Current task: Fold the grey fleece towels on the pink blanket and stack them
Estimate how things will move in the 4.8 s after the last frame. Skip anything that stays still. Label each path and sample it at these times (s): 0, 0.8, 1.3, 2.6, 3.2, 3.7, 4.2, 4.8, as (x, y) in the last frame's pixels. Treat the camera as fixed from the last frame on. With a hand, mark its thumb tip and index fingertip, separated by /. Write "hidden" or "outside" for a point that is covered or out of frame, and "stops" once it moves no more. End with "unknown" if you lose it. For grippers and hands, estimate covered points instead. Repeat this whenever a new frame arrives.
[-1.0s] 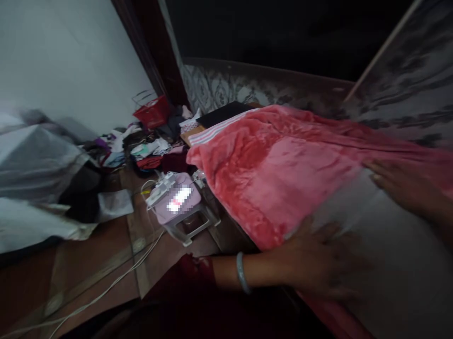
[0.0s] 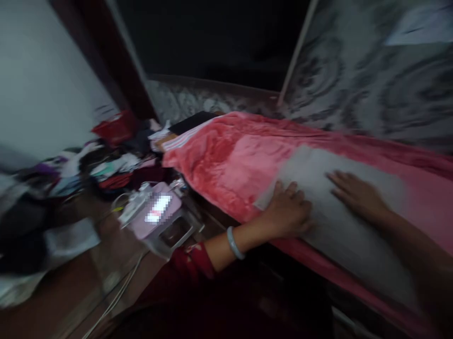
left hand: (322, 229)/(316, 210) (371, 274)/(391, 246) (361, 181)/(370, 186) (342, 160)/(343, 150) (319, 203)/(341, 191) (310, 223)/(344, 219) (290, 218)/(320, 205) (288, 220)/(316, 204)

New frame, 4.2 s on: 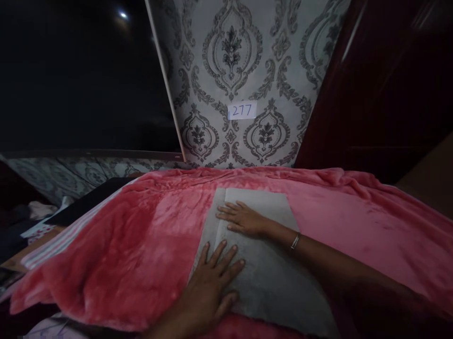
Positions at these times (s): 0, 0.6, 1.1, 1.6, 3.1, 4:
left hand: (230, 295)/(245, 264) (230, 299)/(244, 263) (233, 298)/(239, 260) (228, 289)/(237, 257) outside/(320, 311) outside/(265, 295)
right hand: (225, 228)/(215, 217) (225, 193)/(222, 187) (212, 225)/(204, 216) (216, 192)/(213, 184) (261, 199)/(257, 187) (249, 208)/(245, 197)

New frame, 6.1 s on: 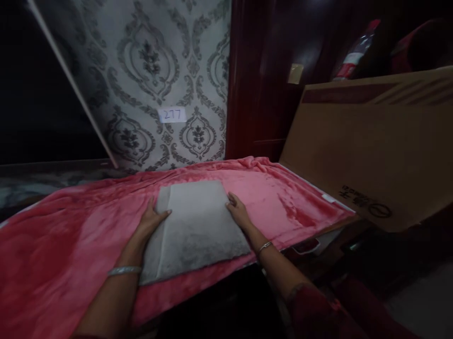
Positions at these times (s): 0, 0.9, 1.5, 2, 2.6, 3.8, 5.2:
folded grey fleece towel: (195, 224) (193, 226) (194, 223) (189, 223) (190, 223) (188, 231) (188, 231)
left hand: (171, 204)/(162, 196) (164, 214)/(166, 208) (166, 215)/(165, 203) (150, 225)/(149, 215) (152, 252)/(140, 236) (177, 291)/(178, 263) (224, 290)/(220, 251)
right hand: (226, 204)/(228, 188) (226, 203)/(227, 195) (219, 210)/(220, 193) (214, 205)/(216, 191) (225, 229)/(225, 209) (169, 248)/(154, 241) (186, 202)/(179, 196)

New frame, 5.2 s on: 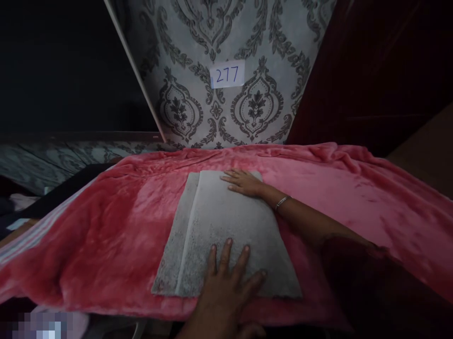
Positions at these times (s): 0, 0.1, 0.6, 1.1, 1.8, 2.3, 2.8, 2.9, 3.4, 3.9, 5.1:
left hand: (261, 323)/(264, 273) (260, 319)/(263, 273) (267, 332)/(271, 271) (280, 313)/(294, 279) (220, 298)/(217, 255) (226, 311)/(218, 258) (211, 306)/(203, 258) (213, 309)/(202, 260) (213, 304)/(202, 258) (204, 290)/(199, 257) (215, 259)/(221, 233)
right hand: (226, 189)/(220, 178) (226, 182)/(221, 173) (240, 185)/(233, 171) (244, 186)/(239, 175) (197, 226)/(187, 213) (193, 188)/(190, 179) (183, 229)/(175, 217) (183, 211)/(178, 200) (186, 186)/(184, 179) (211, 232)/(204, 210) (253, 283)/(238, 261)

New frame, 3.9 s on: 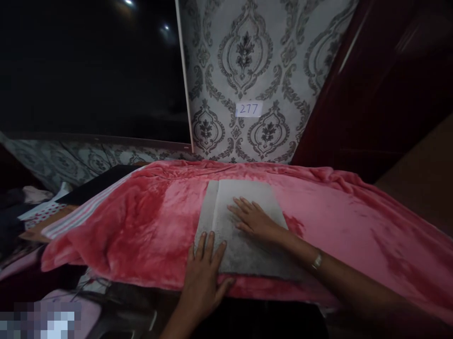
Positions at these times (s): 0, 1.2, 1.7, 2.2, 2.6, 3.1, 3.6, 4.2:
left hand: (227, 273)/(226, 242) (239, 246)/(241, 227) (257, 263)/(270, 249) (252, 195)/(254, 187) (251, 186)/(250, 178) (280, 214)/(288, 206) (270, 184)/(273, 181) (238, 214)/(248, 208)
right hand: (233, 225)/(227, 208) (271, 265)/(258, 249) (242, 292)/(232, 263) (243, 298)/(231, 260) (251, 291)/(238, 254) (266, 291)/(250, 256) (265, 288)/(248, 257) (227, 266)/(214, 253)

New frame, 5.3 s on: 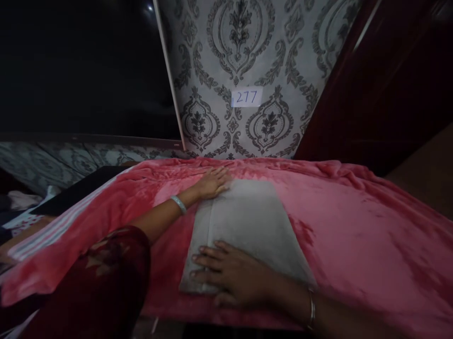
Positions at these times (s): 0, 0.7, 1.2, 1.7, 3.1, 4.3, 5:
left hand: (228, 191)/(234, 180) (230, 210)/(235, 198) (211, 265)/(215, 250) (215, 320)/(215, 287) (245, 283)/(251, 256) (292, 328)/(304, 287) (298, 335)/(301, 287)
right hand: (211, 310)/(191, 279) (211, 313)/(193, 280) (223, 252)/(207, 239) (197, 249)/(188, 233) (234, 231)/(222, 216) (257, 225)/(246, 208) (252, 194)/(247, 183)

